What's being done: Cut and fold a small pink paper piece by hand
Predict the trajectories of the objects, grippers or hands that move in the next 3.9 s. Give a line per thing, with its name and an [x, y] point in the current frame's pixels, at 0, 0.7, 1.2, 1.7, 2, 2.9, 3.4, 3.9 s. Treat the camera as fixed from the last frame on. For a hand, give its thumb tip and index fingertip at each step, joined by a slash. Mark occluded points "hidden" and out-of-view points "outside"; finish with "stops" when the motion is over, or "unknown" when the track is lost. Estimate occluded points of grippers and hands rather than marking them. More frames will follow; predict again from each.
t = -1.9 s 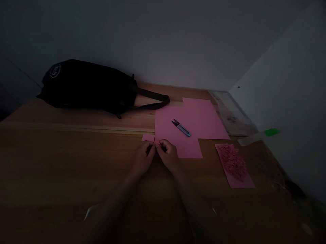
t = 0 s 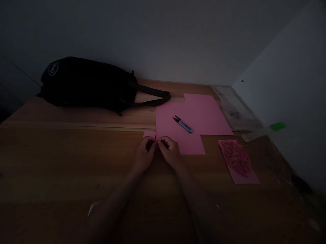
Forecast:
right hand: [159, 141]/[157, 144] [159, 141]/[157, 137] [159, 142]/[156, 142] stops

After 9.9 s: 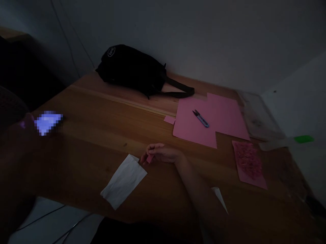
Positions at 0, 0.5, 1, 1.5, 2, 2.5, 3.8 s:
small folded pink paper piece: [150, 159] [150, 159] [150, 159] [150, 159] [170, 128] [178, 121] [179, 122]
white paper tissue: [124, 181] [123, 182] [120, 180] [118, 175] [117, 177] hidden hidden
right hand: [148, 153]/[149, 154] [147, 153]/[148, 153] [146, 153]/[149, 155] [147, 153]/[149, 155] [172, 125]/[173, 129] [181, 121]/[180, 122] [181, 122]/[179, 122]

